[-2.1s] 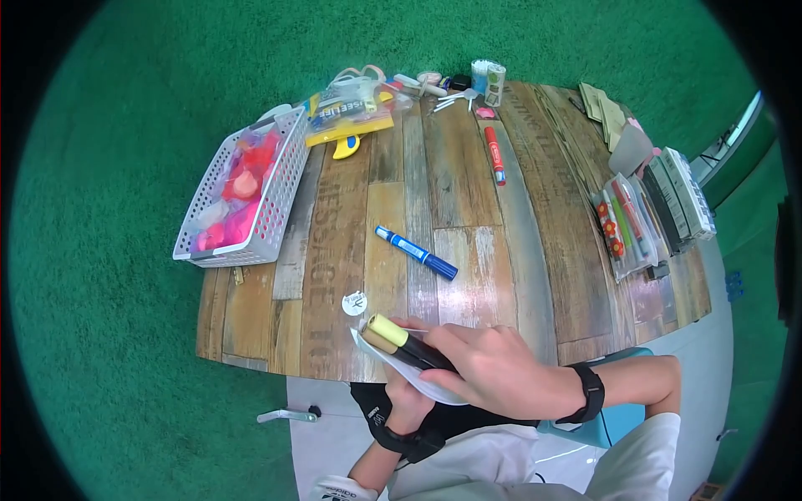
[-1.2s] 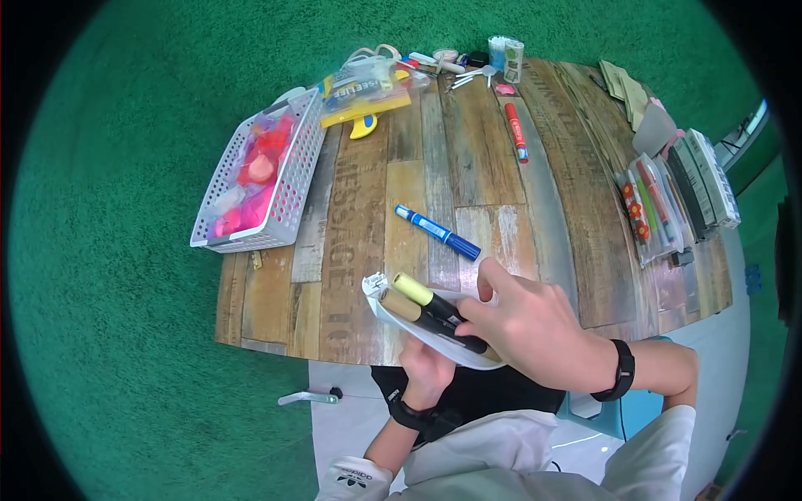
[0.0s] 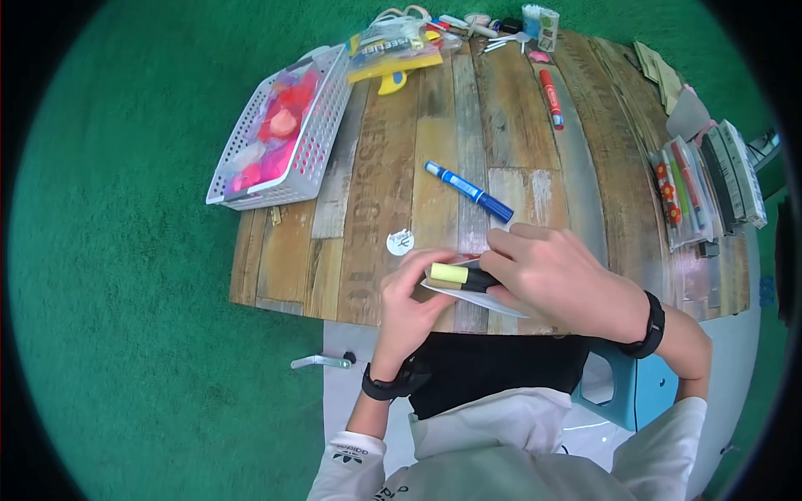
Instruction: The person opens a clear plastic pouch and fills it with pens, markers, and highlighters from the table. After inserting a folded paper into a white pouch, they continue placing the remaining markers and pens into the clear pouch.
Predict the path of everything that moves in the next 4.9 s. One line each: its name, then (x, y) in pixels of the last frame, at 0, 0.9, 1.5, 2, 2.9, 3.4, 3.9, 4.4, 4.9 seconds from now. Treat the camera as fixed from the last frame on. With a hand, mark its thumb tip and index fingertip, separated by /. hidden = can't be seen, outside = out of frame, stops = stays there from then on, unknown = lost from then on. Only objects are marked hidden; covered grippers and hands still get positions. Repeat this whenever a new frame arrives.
clear plastic pouch with flower print: (476, 291) (490, 277) (483, 255) (483, 251) (484, 255) (489, 257) (496, 262) (508, 263) (520, 269)
black marker with yellow-green caps: (479, 278) (492, 259) (494, 236) (490, 235) (489, 243) (484, 236) (483, 247) (504, 239) (518, 258)
black marker with tan caps: (471, 288) (486, 272) (485, 247) (445, 245) hidden hidden hidden hidden hidden
left hand: (458, 293)/(449, 258) (432, 267)/(439, 263) (432, 241)/(430, 242) (428, 237)/(427, 237) (440, 244)/(439, 245) (437, 242)/(436, 241) (450, 247)/(446, 246) (460, 253)/(458, 240) (493, 278)/(491, 247)
right hand: (510, 285)/(500, 264) (513, 269)/(513, 250) (511, 247)/(504, 226) (513, 251)/(506, 231) (523, 246)/(525, 242) (497, 239)/(496, 224) (510, 247)/(506, 242) (516, 250)/(511, 235) (535, 276)/(528, 250)

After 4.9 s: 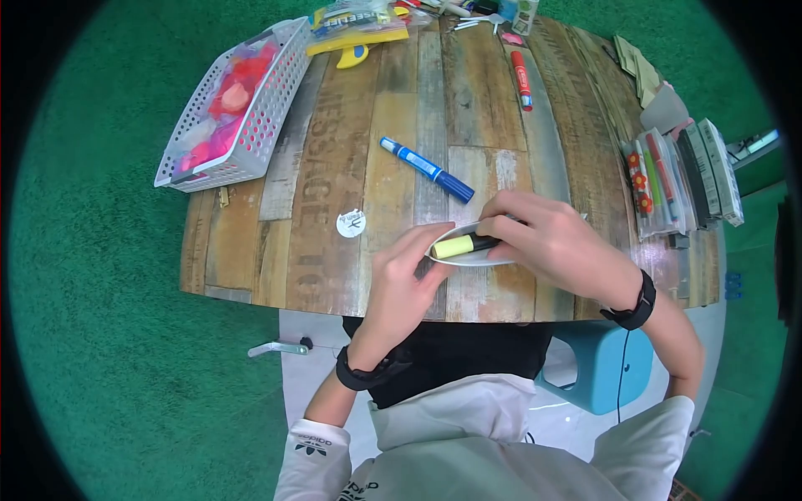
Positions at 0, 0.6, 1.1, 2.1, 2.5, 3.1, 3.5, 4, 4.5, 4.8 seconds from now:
clear plastic pouch with flower print: (482, 254) (488, 244) (518, 233) (530, 222) (512, 225) (468, 239) (422, 229) (405, 221) (409, 225) (410, 226)
black marker with yellow-green caps: (480, 242) (493, 235) (500, 257) (510, 260) (520, 260) (485, 230) (424, 227) (409, 215) (413, 219) (415, 220)
black marker with tan caps: hidden hidden hidden hidden hidden (463, 230) (409, 232) stops
red marker: (521, 80) (521, 80) (521, 80) (521, 80) (521, 80) (521, 80) (520, 77) (487, 64) (452, 198) (447, 199)
left hand: (452, 263)/(451, 229) (462, 255)/(453, 228) (479, 248)/(478, 236) (486, 236)/(480, 242) (470, 230)/(467, 229) (438, 203)/(474, 201) (368, 224)/(405, 198) (362, 235)/(390, 206) (362, 235)/(390, 206) unknown
right hand: (499, 262)/(491, 233) (523, 254)/(515, 234) (522, 267)/(513, 252) (528, 271)/(523, 256) (523, 257)/(519, 244) (524, 279)/(510, 269) (524, 93)/(533, 88) (509, 81)/(503, 78) (495, 222)/(479, 202) (497, 222)/(474, 190)

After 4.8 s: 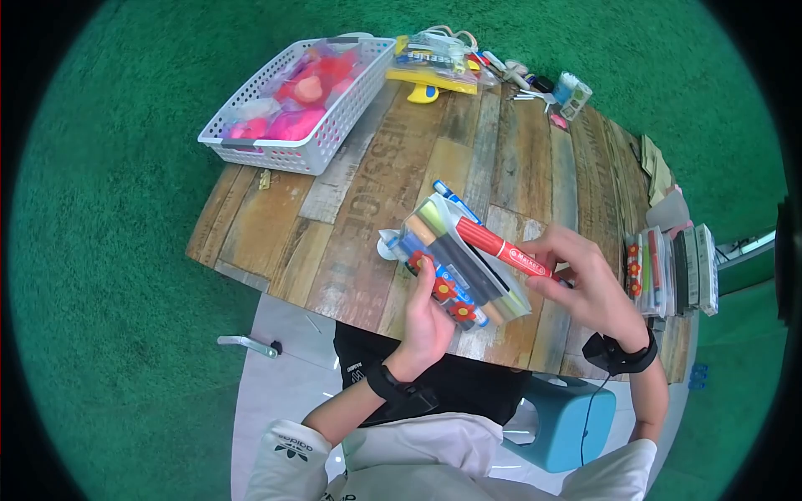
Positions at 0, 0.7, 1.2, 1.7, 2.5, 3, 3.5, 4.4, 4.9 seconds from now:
clear plastic pouch with flower print: (455, 264) (460, 268) (473, 270) (474, 281) (441, 280) (426, 286) (437, 289) (436, 272) (443, 276)
black marker with yellow-green caps: (473, 261) (478, 264) (502, 271) (505, 277) (566, 221) (547, 236) stops
black marker with tan caps: (454, 271) (459, 271) (483, 276) (486, 281) (538, 246) (560, 230) stops
red marker: (504, 250) (538, 240) (540, 251) (540, 251) (540, 251) (541, 248) (512, 272) (485, 258) (484, 270)
right hand: (538, 277)/(526, 249) (549, 253)/(551, 244) (511, 313)/(504, 293) (512, 325)/(501, 294) (575, 243)/(584, 236) (539, 269)/(555, 256) (516, 309)/(519, 294) (482, 298)/(498, 282) (494, 306)/(487, 280)

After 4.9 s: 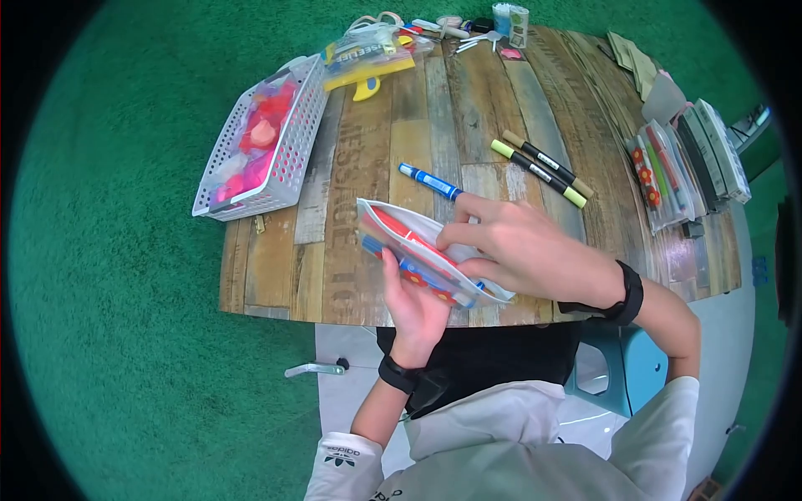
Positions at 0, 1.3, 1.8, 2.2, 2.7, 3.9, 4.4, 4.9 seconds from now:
clear plastic pouch with flower print: (424, 256) (405, 260) (416, 252) (414, 246) (421, 245) (420, 247) (427, 246) (427, 248)
red marker: (420, 243) (361, 219) (382, 224) (400, 229) (422, 235) (422, 237) (433, 234) (432, 231)
blue marker: (441, 187) (427, 251) (427, 234) (427, 228) (434, 221) (432, 224) (438, 219) (431, 218)
left hand: (378, 250)/(416, 222) (366, 260)/(400, 228) (372, 253)/(404, 224) (375, 254)/(400, 220) (387, 249)/(415, 220) (373, 251)/(404, 217) (384, 249)/(414, 216) (385, 249)/(417, 216)
right hand: (469, 272)/(451, 248) (476, 284)/(464, 258) (463, 249)/(448, 223) (460, 261)/(453, 232) (456, 246)/(462, 227) (455, 255)/(440, 234) (455, 236)/(450, 213) (451, 231)/(447, 209)

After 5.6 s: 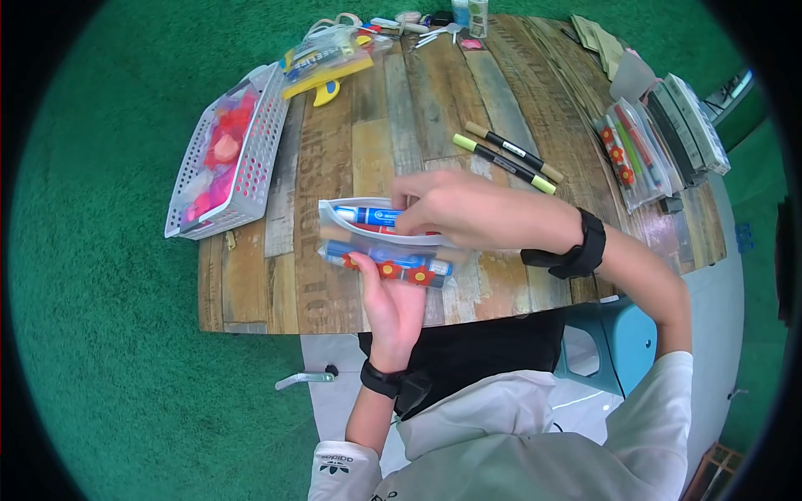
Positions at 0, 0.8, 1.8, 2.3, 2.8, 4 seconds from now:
clear plastic pouch with flower print: (391, 245) (393, 246) (397, 245) (390, 242) (370, 143) (379, 113)
red marker: (386, 230) (388, 233) (387, 234) (387, 234) (345, 116) (367, 86)
blue marker: (392, 219) (403, 223) (404, 221) (381, 215) (382, 122) (389, 104)
right hand: (430, 234)/(409, 228) (443, 237)/(436, 229) (443, 247)/(427, 233) (402, 236)/(391, 225) (398, 126)/(378, 112) (408, 94)/(410, 89)

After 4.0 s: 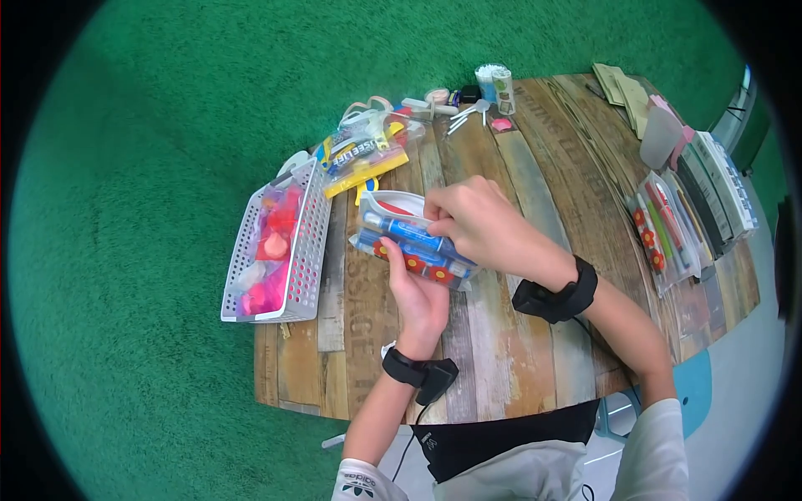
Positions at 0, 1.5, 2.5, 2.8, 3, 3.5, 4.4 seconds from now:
clear plastic pouch with flower print: (414, 243) (415, 246) (438, 244) (438, 257) (438, 257) (438, 257) (454, 275)
black marker with yellow-green caps: hidden hidden (430, 226) (395, 265) (399, 265) (407, 265) (421, 291)
red marker: (401, 210) (412, 232) (442, 233) (437, 231) (437, 232) (452, 239) (470, 254)
blue marker: (421, 237) (411, 251) (443, 249) (446, 253) (443, 254) (446, 254) (466, 273)
left hand: (381, 240)/(407, 214) (382, 234)/(404, 214) (397, 234)/(413, 219) (402, 239)/(416, 225) (403, 241)/(415, 226) (407, 243)/(412, 225) (423, 243)/(439, 230)
right hand: (439, 226)/(440, 218) (424, 249)/(431, 232) (476, 223)/(489, 211) (447, 261)/(460, 246) (451, 261)/(466, 250) (450, 239)/(442, 204) (453, 208)/(432, 204)

